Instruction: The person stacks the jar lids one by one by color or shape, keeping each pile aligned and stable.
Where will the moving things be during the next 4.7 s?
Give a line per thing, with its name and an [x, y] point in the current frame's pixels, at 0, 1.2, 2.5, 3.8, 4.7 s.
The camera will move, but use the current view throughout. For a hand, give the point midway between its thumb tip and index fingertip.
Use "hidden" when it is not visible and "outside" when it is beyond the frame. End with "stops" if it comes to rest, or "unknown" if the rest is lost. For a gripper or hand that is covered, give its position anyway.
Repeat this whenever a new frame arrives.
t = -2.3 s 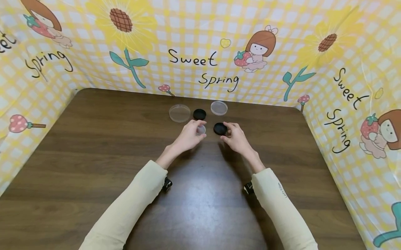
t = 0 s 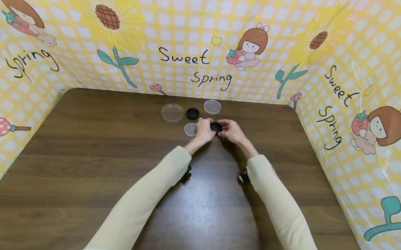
black jar lid: [216, 128] [209, 132] [178, 148] stops
left hand: [208, 126] [201, 131] [170, 148] stops
right hand: [211, 127] [204, 132] [175, 148] stops

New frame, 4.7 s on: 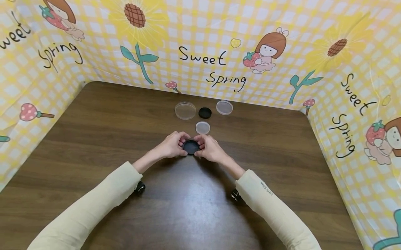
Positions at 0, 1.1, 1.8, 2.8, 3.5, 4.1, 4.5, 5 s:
black jar lid: [205, 112] [205, 112] [206, 113] [208, 113] [209, 113] [211, 115] [208, 122] [198, 136]
left hand: [182, 146] [194, 117] [200, 110] [199, 114] [202, 113] [204, 114] [201, 123] [191, 135]
right hand: [189, 146] [207, 121] [206, 115] [204, 114] [205, 113] [208, 114] [205, 123] [195, 135]

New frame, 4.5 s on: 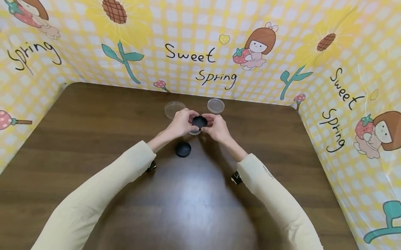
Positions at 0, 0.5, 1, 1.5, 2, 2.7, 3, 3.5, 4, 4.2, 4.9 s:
black jar lid: [199, 122] [190, 137] [185, 145] [183, 147] stops
left hand: [192, 123] [182, 137] [176, 145] [175, 147] [173, 147] [172, 147] [171, 147] [166, 141] [159, 125] [158, 119] [161, 111]
right hand: [196, 123] [186, 137] [181, 145] [179, 146] [179, 146] [179, 146] [177, 146] [178, 139] [178, 127] [180, 121] [178, 113]

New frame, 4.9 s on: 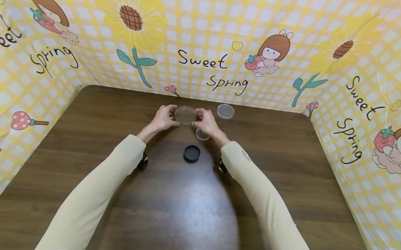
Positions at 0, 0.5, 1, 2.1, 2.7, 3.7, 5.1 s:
large clear lid: [185, 115] [186, 115] [185, 115] [186, 115] [189, 116] [198, 124] [224, 149]
left hand: [171, 115] [174, 114] [174, 116] [174, 116] [178, 116] [186, 124] [210, 147]
right hand: [188, 117] [186, 116] [186, 117] [187, 115] [190, 116] [199, 124] [224, 149]

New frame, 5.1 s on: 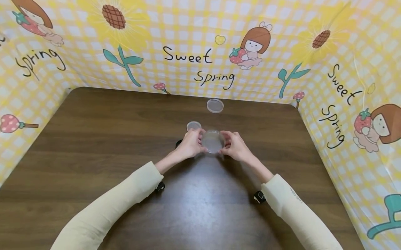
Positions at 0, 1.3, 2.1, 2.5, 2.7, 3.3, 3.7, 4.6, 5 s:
left hand: [200, 141] [202, 148] [203, 147] [204, 145] [203, 143] [197, 133] [192, 118] [204, 104] [206, 106]
right hand: [213, 142] [216, 148] [217, 147] [217, 146] [216, 142] [212, 136] [214, 126] [215, 106] [213, 106]

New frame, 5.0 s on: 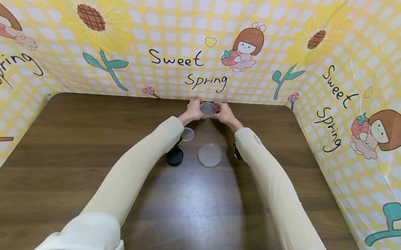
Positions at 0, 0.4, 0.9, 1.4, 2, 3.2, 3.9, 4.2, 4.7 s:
medium translucent lid: [208, 108] [208, 109] [207, 110] [206, 112] [205, 116] [204, 132] [206, 145] [209, 152] [210, 155]
left hand: [198, 110] [198, 111] [197, 111] [196, 113] [196, 117] [194, 132] [196, 144] [199, 151] [200, 152]
right hand: [205, 109] [205, 110] [204, 111] [203, 113] [203, 117] [202, 133] [205, 145] [208, 150] [209, 152]

